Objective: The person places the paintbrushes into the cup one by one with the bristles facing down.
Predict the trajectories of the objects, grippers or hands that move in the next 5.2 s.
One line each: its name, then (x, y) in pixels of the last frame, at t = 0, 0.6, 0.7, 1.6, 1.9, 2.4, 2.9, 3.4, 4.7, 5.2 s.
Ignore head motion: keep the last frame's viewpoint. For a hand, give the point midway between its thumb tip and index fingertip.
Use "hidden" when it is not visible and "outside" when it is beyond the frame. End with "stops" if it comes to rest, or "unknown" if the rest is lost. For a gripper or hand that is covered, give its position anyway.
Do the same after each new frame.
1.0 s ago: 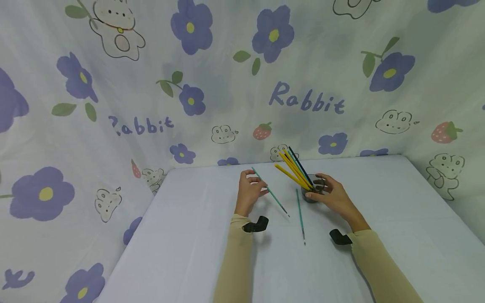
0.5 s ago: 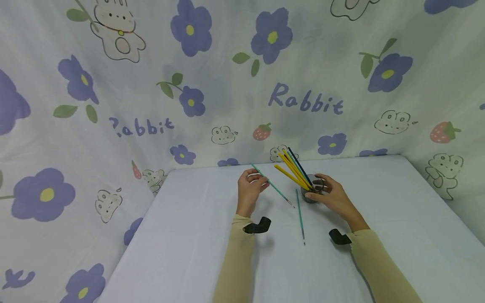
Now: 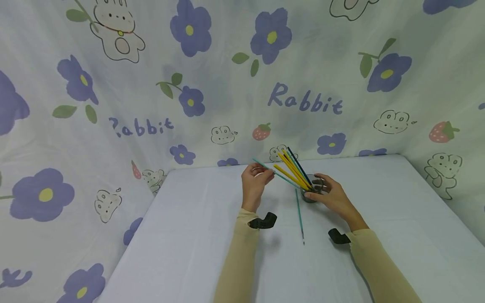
teal paintbrush: (279, 175) (285, 171) (286, 172) (294, 177) (294, 177) (296, 181) stops
teal paintbrush: (300, 216) (300, 216) (300, 216) (300, 216) (300, 216) (300, 216) (300, 216) (300, 216) (286, 218) (279, 216)
left hand: (262, 169) (268, 163) (270, 162) (282, 167) (280, 171) (275, 181) (276, 187) (282, 193) (282, 209) (272, 205)

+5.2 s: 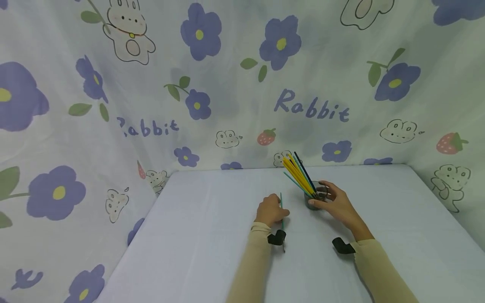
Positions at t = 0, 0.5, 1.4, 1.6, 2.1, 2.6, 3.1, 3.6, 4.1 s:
teal paintbrush: (283, 222) (279, 211) (279, 188) (280, 186) (283, 182) (289, 181) (297, 184) (301, 187) (301, 188)
left hand: (276, 211) (268, 198) (264, 181) (266, 180) (269, 178) (275, 177) (285, 178) (291, 182) (288, 186)

